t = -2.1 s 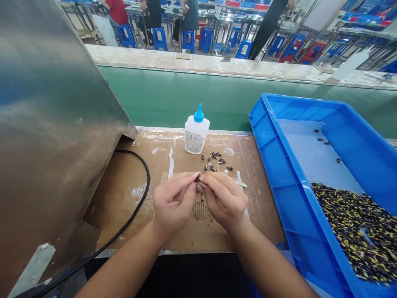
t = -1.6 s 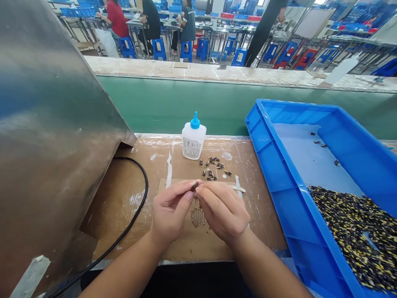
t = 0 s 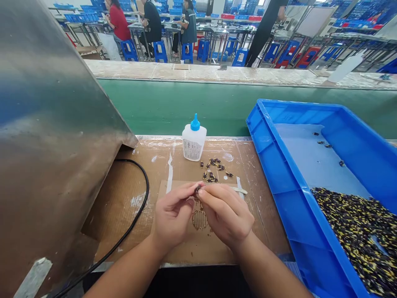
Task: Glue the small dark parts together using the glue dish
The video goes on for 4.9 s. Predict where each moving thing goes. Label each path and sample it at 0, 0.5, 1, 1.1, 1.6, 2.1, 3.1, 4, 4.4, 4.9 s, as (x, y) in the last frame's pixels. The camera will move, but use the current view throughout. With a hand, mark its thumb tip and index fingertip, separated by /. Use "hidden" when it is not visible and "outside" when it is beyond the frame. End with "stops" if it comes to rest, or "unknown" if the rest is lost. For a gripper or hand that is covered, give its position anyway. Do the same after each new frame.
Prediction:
small dark part with yellow tip: (197, 190) (198, 181) (197, 184) (197, 183) (198, 186) (199, 189) (199, 189) (200, 191) (201, 194) (201, 196)
left hand: (191, 199)/(197, 189) (196, 187)/(197, 181) (193, 188)/(196, 185) (192, 188)/(196, 185) (194, 192)/(198, 184) (194, 194)/(199, 190) (195, 196)/(201, 192) (195, 193)/(200, 189) (195, 196)/(202, 193) (195, 199)/(201, 197)
right hand: (205, 198)/(198, 194) (200, 185)/(199, 182) (199, 190)/(199, 187) (201, 189)/(198, 187) (203, 189)/(200, 187) (203, 192)/(201, 195) (203, 192)/(201, 195) (203, 194)/(203, 196) (202, 199)/(204, 202) (204, 200)/(205, 202)

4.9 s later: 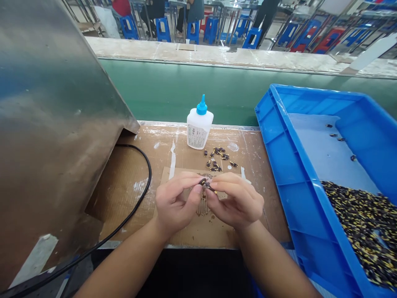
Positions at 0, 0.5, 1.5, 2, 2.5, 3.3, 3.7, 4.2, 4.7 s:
small dark part with yellow tip: (205, 183) (202, 179) (200, 183) (200, 183) (202, 181) (203, 179) (202, 177) (199, 175) (198, 180)
left hand: (198, 186)/(206, 184) (198, 182)/(204, 181) (194, 182)/(200, 187) (193, 182)/(200, 185) (196, 182)/(202, 184) (197, 182)/(204, 181) (196, 181)/(201, 180) (192, 176)/(197, 172) (191, 179)/(192, 177)
right hand: (208, 187)/(210, 189) (206, 184)/(204, 184) (204, 189)/(202, 187) (204, 190)/(202, 187) (208, 186)/(204, 183) (207, 183)/(205, 182) (206, 182)/(203, 180) (205, 180)/(201, 176) (201, 185)/(202, 188)

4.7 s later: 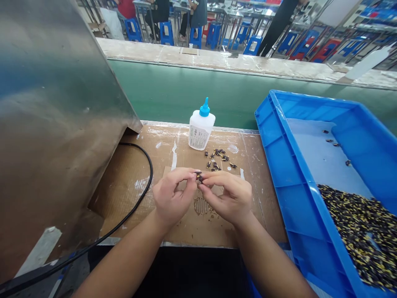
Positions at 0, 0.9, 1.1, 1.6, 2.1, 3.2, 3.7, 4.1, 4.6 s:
thin white-wrapped glue applicator: hidden hidden hidden (243, 179) (238, 181) (226, 180) (225, 181) (226, 180) (237, 176)
left hand: (193, 178)/(194, 175) (198, 179)/(205, 171) (198, 180)/(202, 174) (198, 174)/(202, 171) (195, 173)/(202, 170) (201, 179)/(203, 167) (201, 180)/(204, 167) (200, 179)/(203, 166) (207, 185)/(211, 172)
right hand: (202, 183)/(204, 186) (205, 185)/(204, 188) (206, 184)/(205, 186) (228, 172)/(222, 171) (241, 182)/(241, 184) (227, 181)/(223, 181) (225, 182)/(221, 181) (226, 181)/(223, 180) (242, 177)/(239, 176)

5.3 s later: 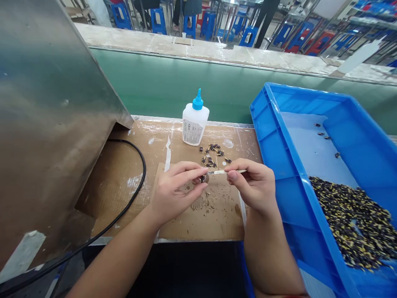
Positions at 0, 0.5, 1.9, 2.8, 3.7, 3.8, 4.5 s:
small dark part with yellow tip: (203, 178) (202, 178) (200, 175) (198, 168) (200, 169) (201, 168) (203, 167)
thin white-wrapped glue applicator: (225, 172) (225, 173) (227, 182) hidden hidden hidden hidden
left hand: (204, 184)/(210, 172) (204, 183)/(210, 171) (203, 184)/(201, 166) (200, 173)/(198, 161) (199, 174)/(201, 169) (199, 174)/(202, 169) (201, 178)/(205, 171)
right hand: (226, 173)/(224, 173) (225, 175)/(224, 174) (227, 175)/(228, 173) (203, 174)/(200, 171) (205, 169)/(204, 171) stops

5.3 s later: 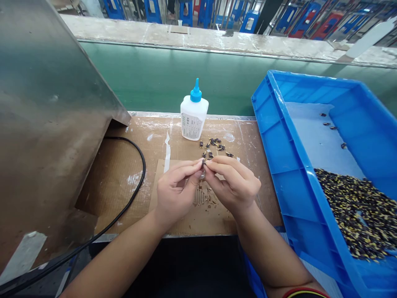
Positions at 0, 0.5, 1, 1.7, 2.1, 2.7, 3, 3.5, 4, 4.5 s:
small dark part with yellow tip: (203, 162) (201, 163) (204, 168) (213, 176) (206, 171) (205, 169) (206, 170) (202, 168) (201, 171) (204, 172)
left hand: (201, 173)/(205, 166) (198, 165)/(198, 160) (198, 170)/(203, 165) (206, 181)/(211, 180) (199, 179)/(202, 175) (199, 176)/(205, 174) (199, 176)/(205, 173) (197, 178)/(202, 166) (201, 179)/(202, 168) (200, 178)/(205, 178)
right hand: (208, 166)/(205, 168) (204, 168)/(205, 166) (210, 165)/(210, 165) (211, 164)/(213, 173) (211, 177)/(208, 176) (204, 177)/(208, 177) (204, 177)/(210, 178) (210, 170)/(206, 174) (212, 171)/(208, 168) (208, 172)/(206, 173)

